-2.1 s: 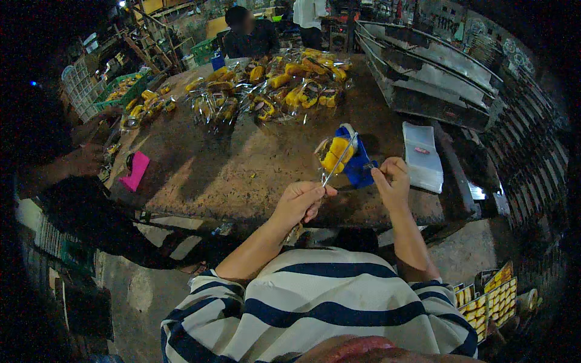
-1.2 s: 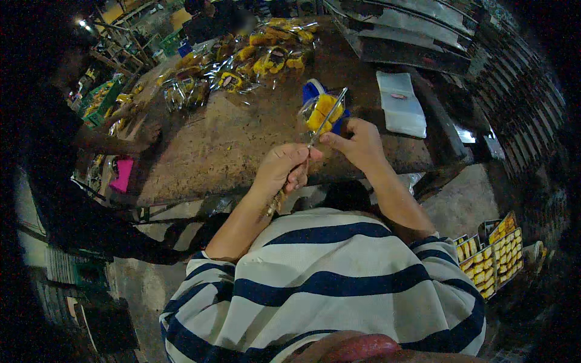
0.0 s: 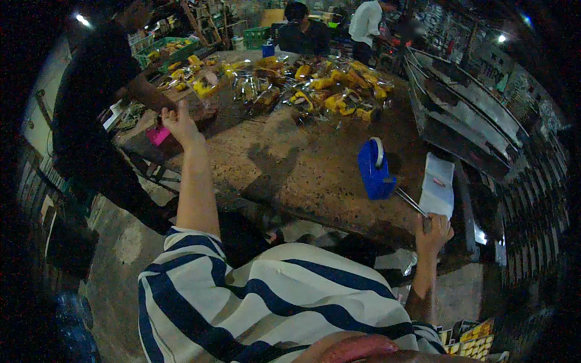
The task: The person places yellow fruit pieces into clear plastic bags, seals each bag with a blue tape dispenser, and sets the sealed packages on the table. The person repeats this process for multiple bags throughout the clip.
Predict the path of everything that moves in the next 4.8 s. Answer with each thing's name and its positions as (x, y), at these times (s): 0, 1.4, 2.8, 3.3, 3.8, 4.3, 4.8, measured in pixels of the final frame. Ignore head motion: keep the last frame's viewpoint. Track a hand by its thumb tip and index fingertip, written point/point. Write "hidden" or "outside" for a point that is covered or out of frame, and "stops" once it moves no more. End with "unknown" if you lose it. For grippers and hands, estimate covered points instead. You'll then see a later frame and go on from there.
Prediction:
thin two-pronged metal tool: (418, 208) (358, 187) (362, 188) (422, 190) (357, 196) (350, 195) (385, 144)
yellow sprinkled pastry in clear bag: hidden (344, 168) (335, 191) (325, 211) (317, 181) (315, 178) (333, 163)
left hand: (193, 101)/(182, 100) (303, 183)/(299, 119) (339, 183)/(346, 168) (339, 206)/(348, 190) (307, 152)/(322, 153) (302, 150)/(316, 142) (341, 176)/(341, 155)
right hand: (419, 216)/(430, 215) (348, 192)/(363, 170) (353, 206)/(359, 193) (386, 193)/(390, 193) (343, 209)/(347, 205) (342, 209)/(346, 208) (365, 169)/(376, 157)

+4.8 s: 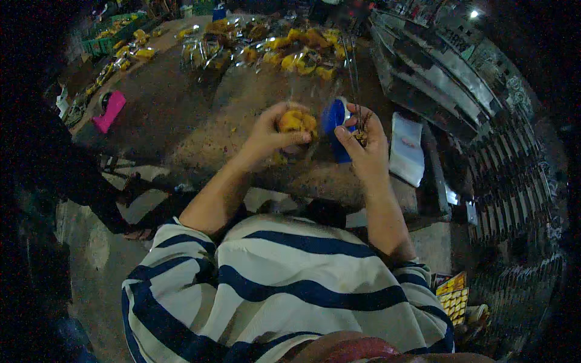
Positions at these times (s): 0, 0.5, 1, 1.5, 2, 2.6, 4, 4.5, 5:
thin two-pronged metal tool: (357, 104) (335, 97) (358, 132) (357, 127) (343, 109) (353, 137) (374, 138) (360, 135) (366, 142)
yellow sprinkled pastry in clear bag: (298, 127) (311, 144) (306, 141) (307, 151) (292, 151) (300, 165) (314, 150) (306, 147) (268, 147)
left hand: (308, 141)/(306, 117) (320, 158)/(314, 126) (315, 157)/(312, 129) (291, 114)/(293, 101) (284, 107)/(281, 107) (292, 133)/(298, 111) (289, 126)/(291, 107) (289, 119)/(287, 119) (242, 98)/(241, 104)
right hand: (336, 133)/(346, 118) (328, 123)/(343, 116) (342, 136)/(349, 126) (342, 131)/(350, 130) (350, 137)/(354, 129) (341, 137)/(344, 136) (343, 143)/(352, 140) (350, 145)/(355, 135) (378, 154)/(378, 142)

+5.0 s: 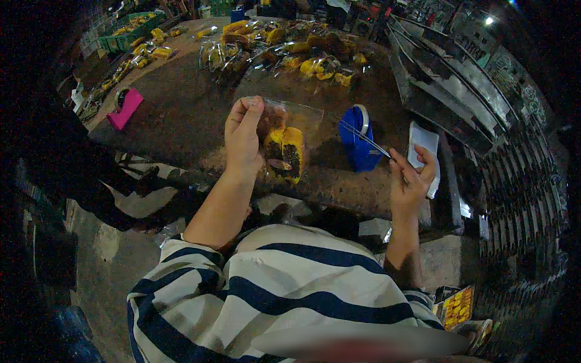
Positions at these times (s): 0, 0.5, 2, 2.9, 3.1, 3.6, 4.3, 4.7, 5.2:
thin two-pronged metal tool: (383, 152) (333, 155) (314, 128) (348, 167) (350, 170) (325, 161) (331, 169) (339, 174) (332, 173)
yellow sprinkled pastry in clear bag: (284, 152) (273, 156) (264, 107) (307, 142) (310, 139) (320, 130) (335, 141) (342, 139) (341, 138)
left hand: (260, 101)/(259, 108) (282, 110)/(269, 116) (221, 112)/(227, 97) (353, 169)/(363, 169) (349, 169)/(361, 171) (320, 162)/(323, 172) (325, 175)/(325, 188) (329, 180)/(326, 193) (320, 177)/(320, 193)
right hand: (394, 164)/(395, 152) (347, 165)/(342, 156) (315, 137)/(312, 143) (361, 175)/(348, 186) (360, 176)/(344, 191) (373, 138)/(377, 143) (377, 163)/(382, 166) (376, 163)/(379, 169) (381, 147)/(385, 148)

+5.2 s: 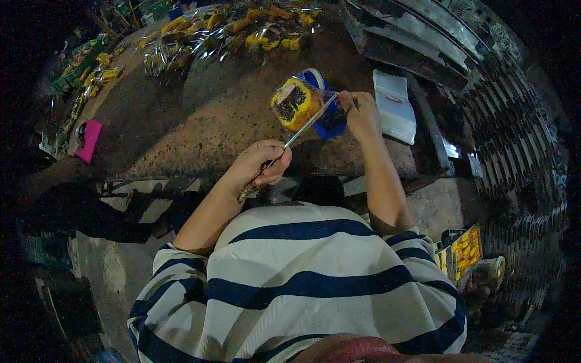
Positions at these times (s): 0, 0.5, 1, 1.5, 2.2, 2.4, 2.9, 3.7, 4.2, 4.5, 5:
thin two-pronged metal tool: (290, 142) (302, 132) (298, 144) (282, 122) (318, 152) (313, 176) (370, 158) (386, 128) (393, 139) (394, 151) (396, 166)
yellow sprinkled pastry in clear bag: (296, 103) (295, 101) (304, 106) (293, 90) (270, 142) (259, 200) (235, 190) hidden hidden hidden hidden
left hand: (279, 150)/(283, 166) (292, 146)/(296, 158) (288, 155)/(296, 166) (278, 136)/(287, 144) (252, 180)/(221, 113) (266, 208)/(264, 165) (235, 174)/(233, 154) (134, 237)/(57, 237) (197, 170)/(120, 110) (242, 25)/(230, 13) (239, 48)/(237, 39)
right hand: (344, 103)/(348, 102) (343, 128)/(357, 133) (313, 137)/(324, 137) (311, 144)/(317, 121) (336, 167)/(334, 155) (330, 185)/(328, 172) (354, 162)/(371, 148) (385, 136)/(394, 140) (389, 142)/(396, 146) (389, 145)/(397, 151) (394, 151)/(401, 160)

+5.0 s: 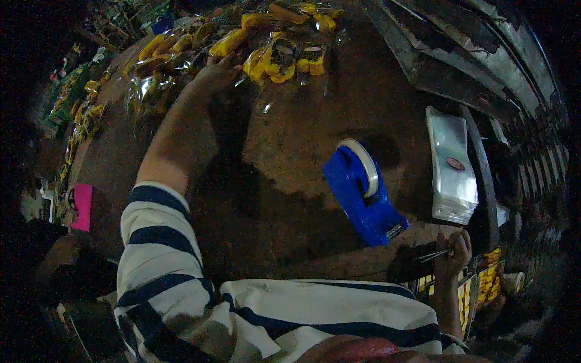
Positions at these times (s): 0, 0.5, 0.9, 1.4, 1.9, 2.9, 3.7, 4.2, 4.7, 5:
thin two-pronged metal tool: (443, 253) (445, 264) (445, 263) (447, 221) (412, 270) (510, 346) (375, 209) (410, 263) (438, 251) (438, 254)
yellow sprinkled pastry in clear bag: (261, 64) (284, 135) (280, 132) (269, 173) (320, 241) outside (319, 257) (323, 270) (274, 290) (286, 301)
yellow pastry in clear bag: hidden (225, 155) (185, 241) stops
yellow pastry in clear bag: (283, 60) (298, 101) (256, 134) stops
yellow pastry in clear bag: (311, 60) (311, 60) (307, 56) (262, 87) stops
left hand: (239, 69)/(235, 56) (250, 114)/(262, 90) (306, 95)/(318, 86) (255, 189)/(270, 160) (292, 235)/(288, 226) (297, 318)/(243, 233) (319, 298)/(298, 246) (264, 258)/(256, 250) (193, 280)/(204, 272) (211, 298)/(216, 292)
right hand: (443, 233)/(450, 245) (445, 236)/(450, 254) (447, 234)/(451, 250) (443, 223)/(450, 234) (393, 283)/(421, 266) (499, 357)/(515, 334) (364, 267)/(367, 249) (383, 271)/(387, 258) (448, 259)/(454, 252) (451, 259)/(454, 255)

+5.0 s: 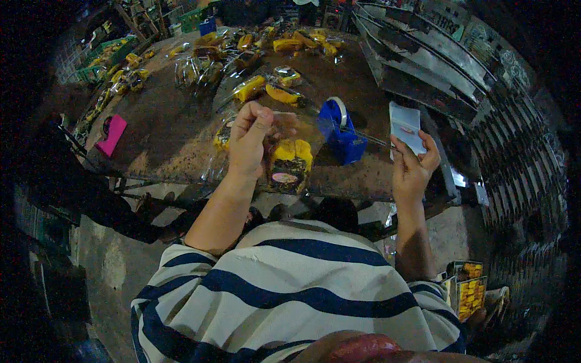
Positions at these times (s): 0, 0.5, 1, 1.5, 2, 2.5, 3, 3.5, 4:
thin two-pronged metal tool: (386, 145) (390, 141) (335, 155) (341, 134) (340, 131) (323, 149) (306, 139) (327, 159) (316, 162)
yellow sprinkled pastry in clear bag: (290, 163) (279, 168) (276, 161) (359, 77) (288, 119) (276, 123) (299, 112) (322, 118) (325, 125)
left hand: (266, 109)/(264, 116) (251, 108)/(253, 114) (276, 116)/(274, 110) (197, 107)/(204, 99) (265, 120)/(266, 110) (322, 145)/(330, 147) (297, 139)/(303, 147) (320, 171)/(315, 170) (309, 169)/(312, 178)
right hand: (399, 155)/(394, 140) (401, 152)/(400, 139) (347, 167)/(334, 170) (348, 141)/(343, 145) (347, 147)/(341, 156) (345, 145)/(328, 165) (354, 134)/(356, 137) (364, 154)/(376, 160) (357, 144)/(367, 139)

